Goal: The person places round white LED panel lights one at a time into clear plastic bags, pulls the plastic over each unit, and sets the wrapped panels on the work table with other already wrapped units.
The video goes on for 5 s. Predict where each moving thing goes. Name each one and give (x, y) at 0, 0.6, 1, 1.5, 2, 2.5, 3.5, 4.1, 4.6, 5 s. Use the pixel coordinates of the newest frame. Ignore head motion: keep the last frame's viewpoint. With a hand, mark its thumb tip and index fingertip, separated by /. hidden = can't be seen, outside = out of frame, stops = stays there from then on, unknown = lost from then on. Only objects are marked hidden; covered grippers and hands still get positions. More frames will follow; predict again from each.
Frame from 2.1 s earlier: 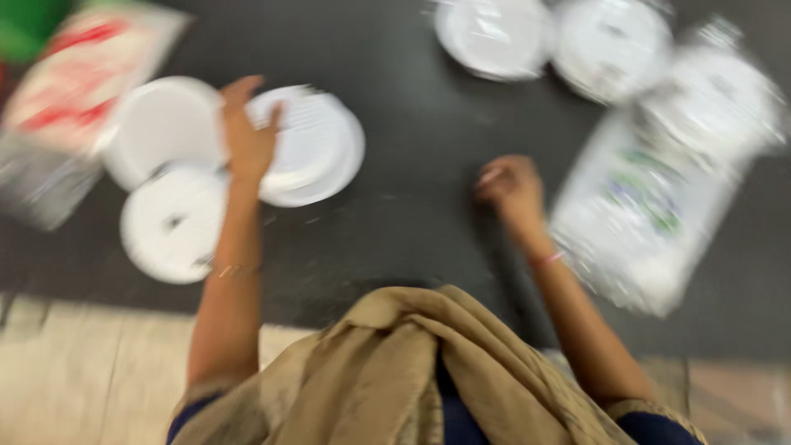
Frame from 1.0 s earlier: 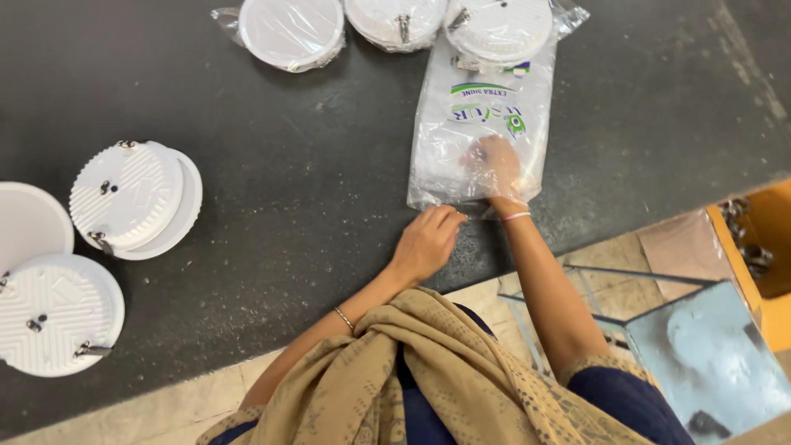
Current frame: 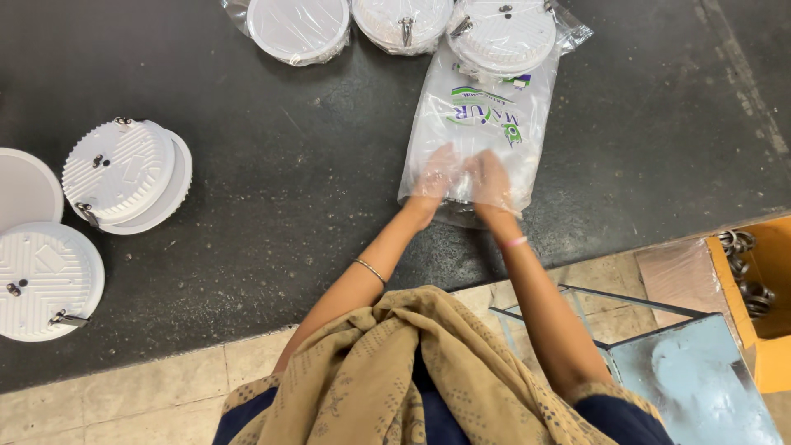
round white LED panel light: (117, 171) (117, 171) (117, 171) (117, 171) (117, 171) (117, 171) (117, 171) (117, 171) (152, 160) (277, 141)
clear plastic bag: hidden (421, 232) (311, 262) (256, 256) (246, 258) (244, 262) (124, 329) (181, 295) (171, 313) (137, 283)
left hand: (454, 167)/(452, 145) (422, 207)/(417, 192) (284, 190)/(267, 180) (179, 209)/(185, 211) (188, 210)/(187, 210) (143, 205)/(176, 219) (112, 258)/(93, 229) (116, 265)/(134, 243) (161, 244)/(170, 231) (224, 211)/(229, 208)
right hand: (470, 159)/(475, 162) (409, 282)/(402, 278) (322, 189)/(321, 180) (255, 168)/(261, 173) (251, 171)/(258, 174) (276, 191)/(273, 199) (158, 320)/(148, 322) (174, 133)/(186, 133) (173, 118)/(182, 111) (335, 109)/(340, 93)

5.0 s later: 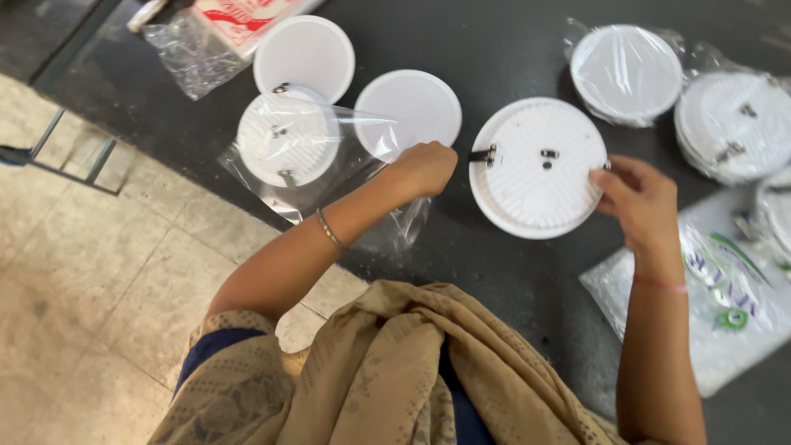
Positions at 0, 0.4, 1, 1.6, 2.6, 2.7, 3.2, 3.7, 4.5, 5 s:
round white LED panel light: (539, 167) (540, 249) (543, 272) (539, 236) (495, 180) (498, 181) (494, 179) (518, 217) (505, 286) (509, 295)
clear plastic bag: (334, 179) (401, 201) (527, 199) (517, 191) (497, 211) (496, 212) (497, 211) (522, 213) (503, 254) (515, 267)
left hand: (430, 176)/(434, 175) (498, 189)/(501, 189) (576, 280)/(598, 271) (506, 294)/(507, 282) (449, 275)/(465, 222) (458, 264)/(482, 197) (484, 247)/(519, 225) (495, 187)/(510, 195) (530, 212)/(531, 206) (549, 223)/(542, 211)
right hand: (596, 173)/(604, 159) (579, 271)/(588, 261) (576, 298)/(569, 291) (553, 263)/(552, 257) (502, 225)/(500, 240) (501, 225)/(500, 242) (511, 239)/(513, 229) (653, 271)/(651, 259) (523, 257)/(513, 247) (518, 274)/(527, 272)

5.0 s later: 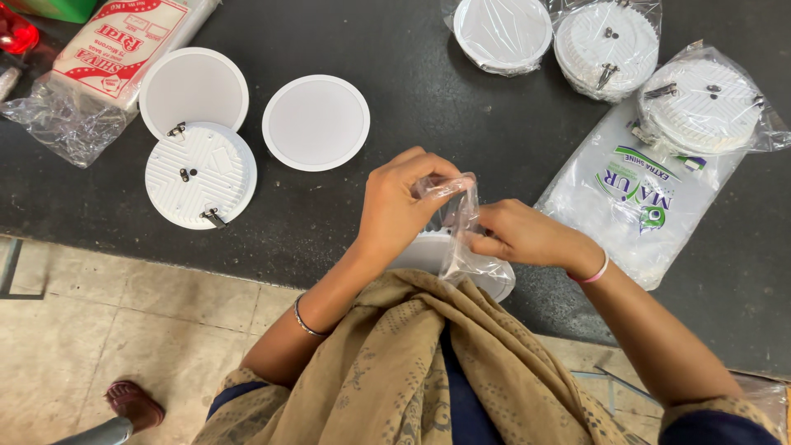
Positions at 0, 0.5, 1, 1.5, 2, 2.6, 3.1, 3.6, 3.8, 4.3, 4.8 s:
clear plastic bag: (455, 235) (455, 225) (455, 220) (454, 223) (452, 229) (451, 214) (471, 246) (459, 246) stops
left hand: (467, 184)/(459, 175) (442, 252)/(439, 181) (459, 174)/(466, 146) (464, 171)/(468, 155) (467, 170)/(460, 160) (423, 269)/(407, 173) (477, 217)/(483, 213) (455, 226)/(469, 218) (452, 226)/(452, 195) (456, 229)/(454, 209) (448, 225)/(458, 223)
right hand: (462, 240)/(470, 236) (469, 231)/(468, 229) (473, 227)/(479, 230) (482, 227)/(471, 228) (470, 228)/(458, 218) (472, 227)/(469, 227) (472, 226)/(472, 225) (471, 231)/(461, 218) (477, 231)/(458, 220) (481, 223)/(464, 230) (473, 232)/(464, 227)

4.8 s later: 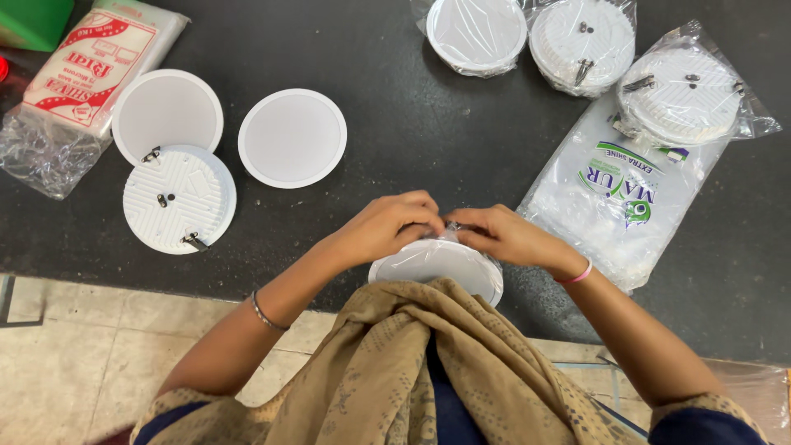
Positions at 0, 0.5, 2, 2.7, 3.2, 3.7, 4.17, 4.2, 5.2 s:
round white LED panel light: (435, 271) (452, 216) (476, 35) stops
round white LED panel light: (292, 137) (292, 137) (368, 180) (385, 183) stops
clear plastic bag: (439, 257) (451, 208) (472, 34) stops
Mayur printed pack of plastic bags: (612, 190) (612, 190) (612, 190) (624, 190) (633, 189) (641, 194) (644, 199) (645, 200) (635, 199)
left hand: (430, 234)/(439, 232) (370, 187)/(383, 170) (322, 177)/(309, 155) (555, 276)/(566, 247) (554, 258)/(562, 242) (547, 227)/(558, 199) (563, 258)/(569, 250) (564, 258)/(572, 250) (508, 214)/(535, 228)
right hand: (456, 238)/(448, 234) (468, 190)/(457, 170) (538, 282)/(547, 255) (581, 207)/(595, 206) (593, 215)/(594, 218) (545, 260)/(566, 244) (577, 245)/(582, 244) (576, 244)/(584, 244) (504, 330)/(501, 330)

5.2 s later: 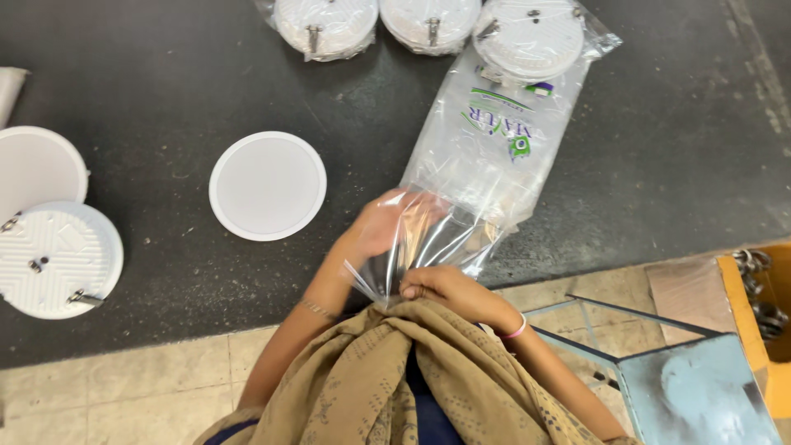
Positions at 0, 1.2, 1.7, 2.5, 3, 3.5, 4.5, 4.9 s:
round white LED panel light: (267, 185) (267, 185) (267, 185) (267, 185) (267, 185) (283, 181) (270, 236) (277, 203)
clear plastic bag: (426, 245) (273, 279) (262, 279) (163, 299) (123, 277) (109, 238) (185, 186) (224, 148)
left hand: (402, 182)/(434, 189) (230, 209)/(232, 214) (180, 202)/(211, 216) (104, 190)/(87, 227) (175, 199)/(189, 181) (166, 203)/(201, 189) (288, 190)/(301, 178) (196, 221)/(190, 211)
right hand: (410, 294)/(410, 295) (274, 215)/(278, 210) (263, 207)/(264, 212) (230, 218)/(242, 230) (231, 257)/(232, 253) (322, 165)/(337, 168) (313, 206)/(300, 174) (328, 187)/(319, 160)

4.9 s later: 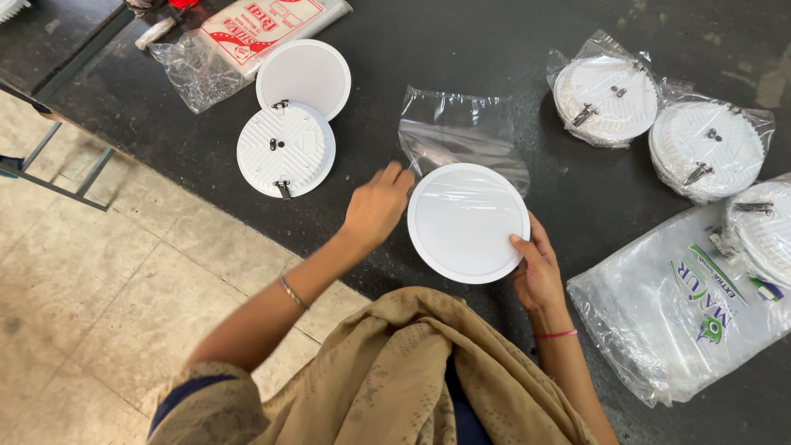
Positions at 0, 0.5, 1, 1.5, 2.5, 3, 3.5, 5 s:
round white LED panel light: (468, 222) (464, 202) (430, 182) (398, 156) (406, 182) (408, 190) (448, 233) (462, 282)
clear plastic bag: (462, 155) (436, 164) (424, 173) (412, 181) (429, 211) (434, 222) (510, 204) (480, 250)
left hand: (400, 192)/(404, 182) (431, 255)/(426, 245) (420, 265)/(419, 254) (417, 275)/(417, 266) (433, 215)/(447, 193) (447, 205)/(458, 198) (456, 185)/(452, 182) (464, 273)/(478, 197)
right hand: (514, 238)/(517, 210) (496, 229)/(500, 221) (466, 216)/(465, 194) (433, 187)/(441, 164) (483, 252)/(479, 244) (504, 324)/(498, 315) (514, 242)/(500, 233) (465, 246)/(460, 236)

